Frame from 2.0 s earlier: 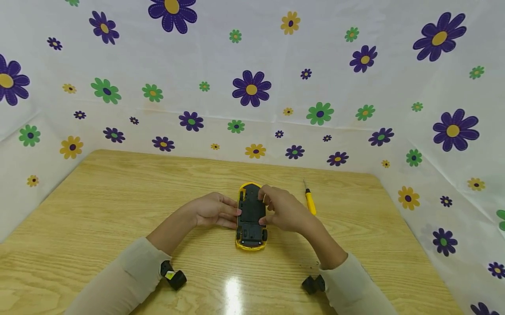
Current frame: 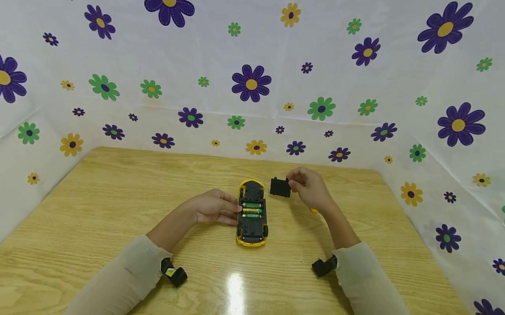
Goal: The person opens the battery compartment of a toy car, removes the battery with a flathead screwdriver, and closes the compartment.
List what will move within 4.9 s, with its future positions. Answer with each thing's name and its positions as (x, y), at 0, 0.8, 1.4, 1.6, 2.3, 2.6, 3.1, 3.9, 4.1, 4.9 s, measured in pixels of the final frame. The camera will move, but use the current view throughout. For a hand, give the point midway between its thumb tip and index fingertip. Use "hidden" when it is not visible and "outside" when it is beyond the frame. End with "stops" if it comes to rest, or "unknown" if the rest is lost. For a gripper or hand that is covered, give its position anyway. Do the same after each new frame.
yellow-handled screwdriver: (314, 211) (314, 211) (314, 211) (314, 211) (314, 211) (314, 211) (314, 211) (314, 211) (308, 200) (310, 198)
right hand: (289, 180) (291, 181) (291, 181) (291, 182) (293, 181) (295, 179) (304, 179) (309, 186) stops

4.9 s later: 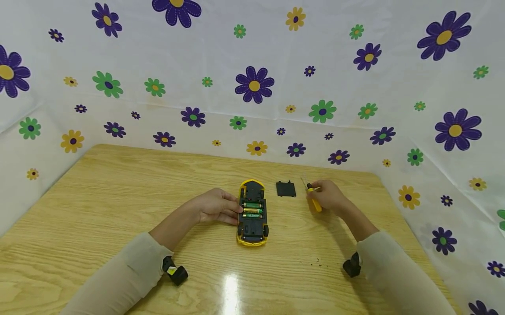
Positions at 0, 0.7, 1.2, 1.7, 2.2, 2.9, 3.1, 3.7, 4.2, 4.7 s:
yellow-handled screwdriver: (313, 197) (311, 184) (304, 183) (294, 188) (284, 195) (279, 199) (277, 198) (268, 200) (270, 200) (277, 198)
right hand: (309, 189) (307, 184) (301, 183) (292, 189) (285, 195) (282, 199) (280, 196) (273, 193) (274, 194) (279, 198)

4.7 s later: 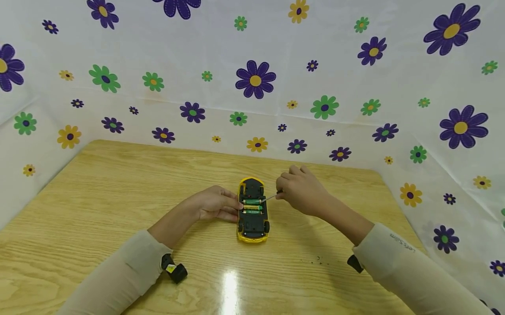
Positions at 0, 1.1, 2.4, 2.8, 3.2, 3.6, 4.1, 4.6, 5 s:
yellow-handled screwdriver: (278, 195) (281, 197) hidden (271, 202) (273, 199) (276, 200) (287, 199) (291, 200) (291, 202)
right hand: (280, 196) (281, 198) (271, 193) (273, 198) (277, 200) (278, 201) (281, 203) stops

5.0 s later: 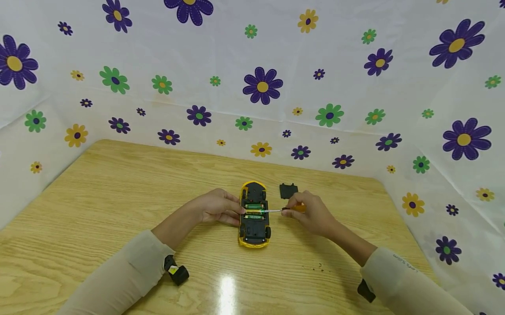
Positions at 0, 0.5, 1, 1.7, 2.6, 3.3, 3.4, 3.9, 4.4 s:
yellow-handled screwdriver: (294, 208) (295, 206) (278, 205) (270, 206) (290, 199) (291, 200) (291, 201) (282, 209) (277, 209)
right hand: (284, 211) (286, 210) (282, 205) (274, 199) (285, 204) (286, 207) (286, 207) (283, 210) (280, 209)

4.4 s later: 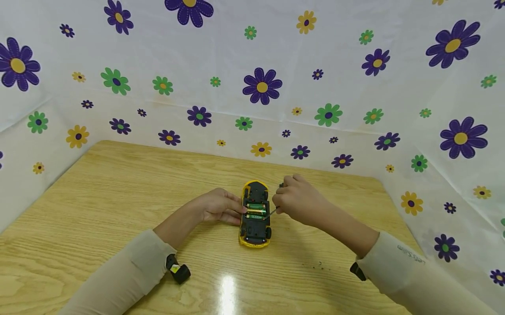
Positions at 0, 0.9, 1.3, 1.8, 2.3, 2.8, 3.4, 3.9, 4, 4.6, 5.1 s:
yellow-handled screwdriver: (276, 209) (280, 210) (289, 208) (294, 211) (294, 210) (296, 212) (304, 208) (310, 209) stops
right hand: (279, 209) (281, 210) (284, 212) (285, 214) (286, 215) (286, 215) (294, 209) (298, 203) (299, 203) (302, 196) (303, 199)

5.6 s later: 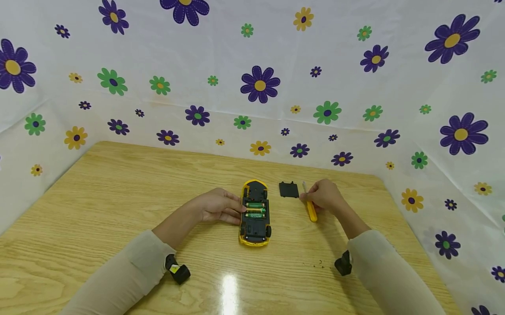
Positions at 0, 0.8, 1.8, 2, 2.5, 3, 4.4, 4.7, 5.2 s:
right hand: (304, 196) (301, 191) (273, 195) (268, 198) (262, 204) (260, 205) (260, 204) stops

